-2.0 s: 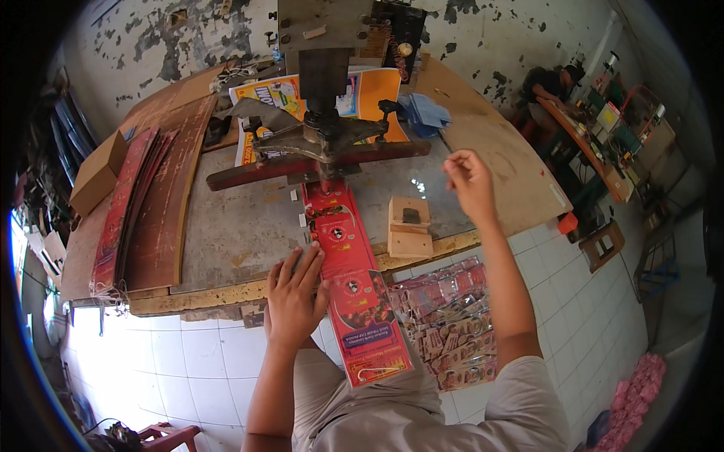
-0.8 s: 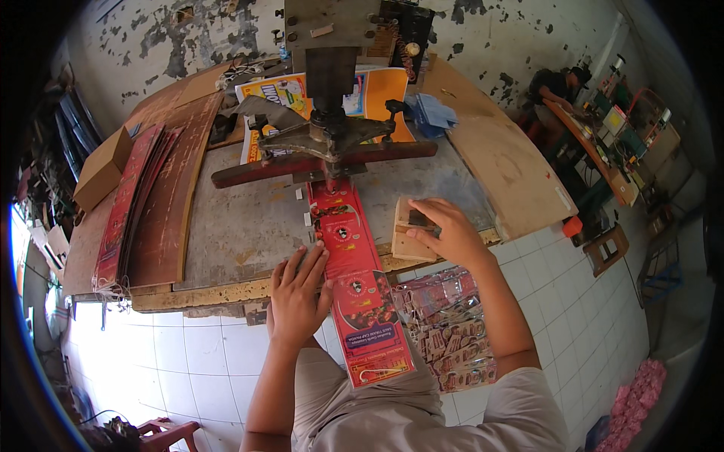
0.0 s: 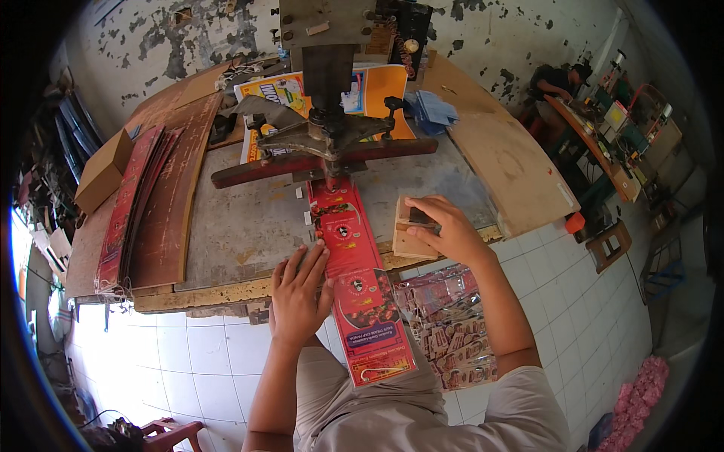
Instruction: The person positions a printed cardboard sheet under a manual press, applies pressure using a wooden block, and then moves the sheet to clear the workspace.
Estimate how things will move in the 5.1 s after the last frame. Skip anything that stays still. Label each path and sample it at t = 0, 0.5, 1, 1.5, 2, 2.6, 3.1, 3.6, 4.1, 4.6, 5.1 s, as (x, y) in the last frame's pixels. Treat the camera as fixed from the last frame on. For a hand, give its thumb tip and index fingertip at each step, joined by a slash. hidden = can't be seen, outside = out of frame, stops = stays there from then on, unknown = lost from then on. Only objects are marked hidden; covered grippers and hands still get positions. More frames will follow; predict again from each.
wooden block jig: (412, 229) (411, 230) (412, 229) (412, 229) (409, 228) (339, 221) (335, 202) (332, 201) (331, 202) (336, 207) (461, 204)
right hand: (410, 233)/(409, 200) (410, 233)/(412, 200) (410, 233)/(411, 199) (411, 236)/(413, 207) (409, 271)/(410, 243) (352, 255)/(344, 230) (343, 224)/(335, 202) (341, 226)/(335, 202) (340, 227)/(342, 200) (350, 237)/(349, 214) (458, 233)/(467, 216)

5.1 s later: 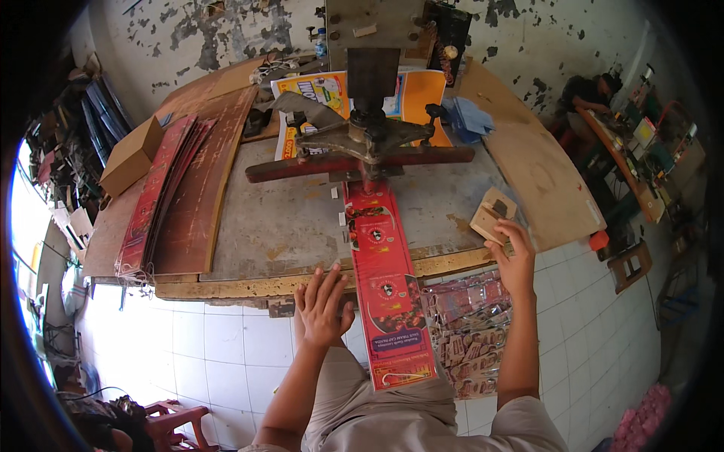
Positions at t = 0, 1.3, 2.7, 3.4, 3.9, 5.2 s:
red printed cardboard sheet: (387, 287) (387, 287) (383, 261) (378, 247) stops
left hand: (348, 301)/(341, 277) (348, 302)/(343, 280) (351, 291)/(347, 266) (362, 286)/(358, 253) (357, 284)/(358, 251) (356, 280)/(357, 247)
right hand: (488, 244)/(498, 228) (439, 280)/(447, 258) (411, 308)/(418, 272) (406, 284)/(412, 253) (401, 261)/(400, 235) (400, 256)/(401, 229)

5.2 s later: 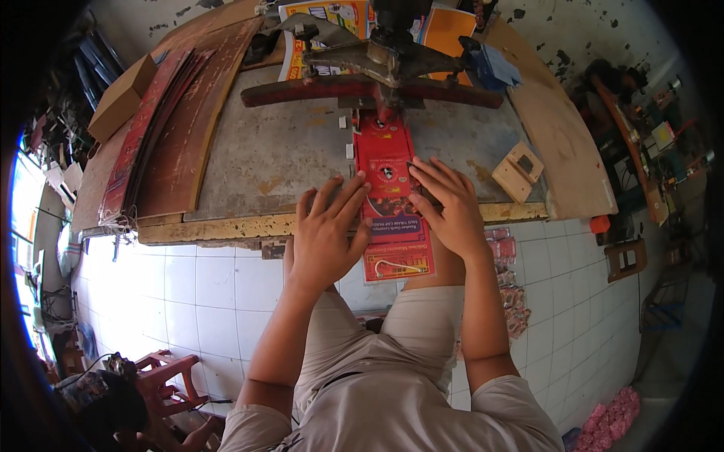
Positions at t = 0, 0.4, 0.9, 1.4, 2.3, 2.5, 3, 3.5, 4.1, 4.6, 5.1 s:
wooden block jig: (518, 172) (518, 172) (518, 172) (518, 172) (518, 172) (515, 169) (464, 176) stops
left hand: (360, 222)/(364, 184) (361, 221)/(365, 185) (362, 221)/(366, 185) (367, 225)/(369, 189) outside outside outside/(365, 441) (332, 233)/(323, 215) stops

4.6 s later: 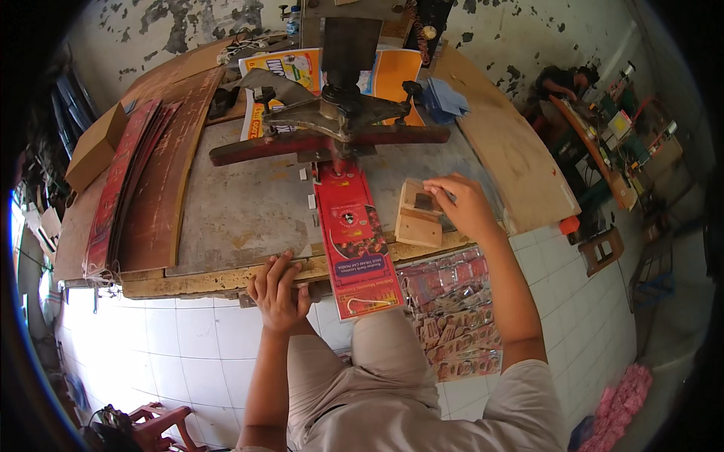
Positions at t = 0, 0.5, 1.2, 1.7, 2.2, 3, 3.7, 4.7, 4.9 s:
wooden block jig: (420, 214) (420, 214) (420, 214) (420, 214) (420, 214) (401, 234) (339, 184) stops
left hand: (301, 283)/(294, 265) (302, 283)/(294, 265) (302, 282)/(294, 265) (301, 284)/(291, 265) (301, 285)/(291, 266) (330, 273)/(327, 240) stops
right hand: (436, 191)/(428, 181) (433, 197)/(428, 176) (425, 205)/(421, 179) (424, 205)/(421, 185) (453, 213)/(455, 195) (416, 278)/(412, 251) (351, 210)/(345, 187) (353, 209)/(349, 188) (352, 212)/(350, 189)

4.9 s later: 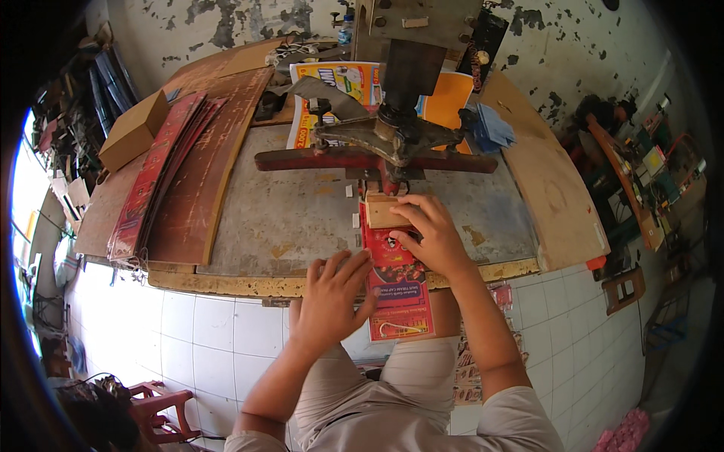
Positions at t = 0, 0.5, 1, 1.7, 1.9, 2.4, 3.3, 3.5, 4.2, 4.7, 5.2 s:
left hand: (368, 293)/(370, 262) (344, 218)/(357, 192) (342, 218)/(357, 190) (341, 217)/(355, 185) (336, 217)/(351, 187) (348, 245)/(358, 212) (356, 263)/(366, 222) stops
right hand: (395, 235)/(396, 212) (394, 235)/(395, 210) (394, 235)/(395, 211) (394, 233)/(400, 211) (411, 218)/(418, 209) (408, 221)/(409, 205) (408, 213)/(403, 192) (410, 212)/(405, 193) (394, 189)/(404, 171) (394, 185)/(402, 171) (393, 183)/(399, 168)

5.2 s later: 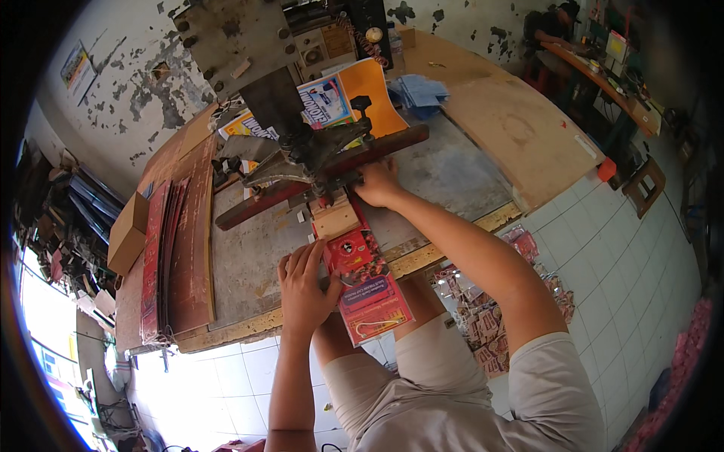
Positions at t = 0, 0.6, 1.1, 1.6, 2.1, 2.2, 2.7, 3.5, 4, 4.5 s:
wooden block jig: (335, 216) (335, 216) (335, 216) (335, 218) (360, 266) (378, 272) (526, 170) (520, 174) stops
left hand: (331, 277)/(321, 239) (333, 277)/(323, 239) (332, 278)/(321, 240) (335, 274)/(322, 238) (345, 318)/(340, 299) (359, 334)/(356, 313) outside outside outside outside
right hand: (349, 189)/(352, 173) (350, 187)/(351, 169) (354, 188)/(357, 173) (359, 229)/(353, 212) (384, 297)/(379, 261) (401, 305)/(400, 267) (531, 178)/(544, 164) (469, 249)/(480, 218) stops

